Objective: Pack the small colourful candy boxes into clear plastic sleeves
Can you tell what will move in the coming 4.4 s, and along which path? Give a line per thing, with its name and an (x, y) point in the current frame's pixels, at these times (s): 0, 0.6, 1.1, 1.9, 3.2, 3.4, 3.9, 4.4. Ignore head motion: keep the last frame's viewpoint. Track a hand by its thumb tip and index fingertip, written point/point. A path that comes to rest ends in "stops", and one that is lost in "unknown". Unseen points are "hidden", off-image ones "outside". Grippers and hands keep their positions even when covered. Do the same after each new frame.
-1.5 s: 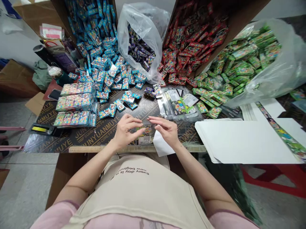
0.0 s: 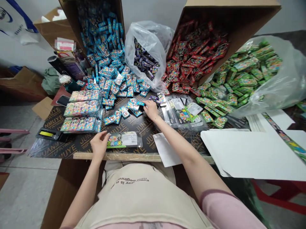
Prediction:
clear plastic sleeve with printed label: (124, 140) (122, 141) (122, 141) (128, 138) (129, 137) (132, 137) (131, 138) (127, 140)
blue candy box: (142, 104) (145, 124) (136, 137) (144, 139) (143, 133) hidden hidden hidden
purple candy box: (154, 99) (154, 99) (154, 99) (154, 99) (154, 99) (154, 99) (156, 101) (142, 129)
left hand: (109, 134)/(108, 133) (139, 129)/(139, 124) (137, 132)/(133, 118) (131, 146)/(131, 123) (135, 146)/(129, 120) (136, 146)/(131, 120) (138, 146)/(140, 129) (139, 128)/(140, 123)
right hand: (144, 107)/(142, 102) (147, 128)/(147, 122) (142, 147)/(144, 136) (147, 148)/(144, 129) (145, 146)/(147, 120) (142, 144)/(143, 126) (157, 106)/(161, 99) (152, 128)/(146, 125)

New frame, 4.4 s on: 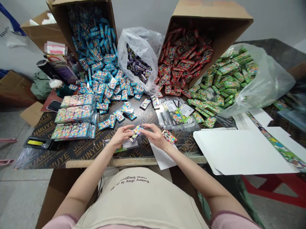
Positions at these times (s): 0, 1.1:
left hand: (134, 132)/(134, 126) (138, 138)/(137, 132)
right hand: (146, 131)/(140, 128) (138, 143)/(145, 125)

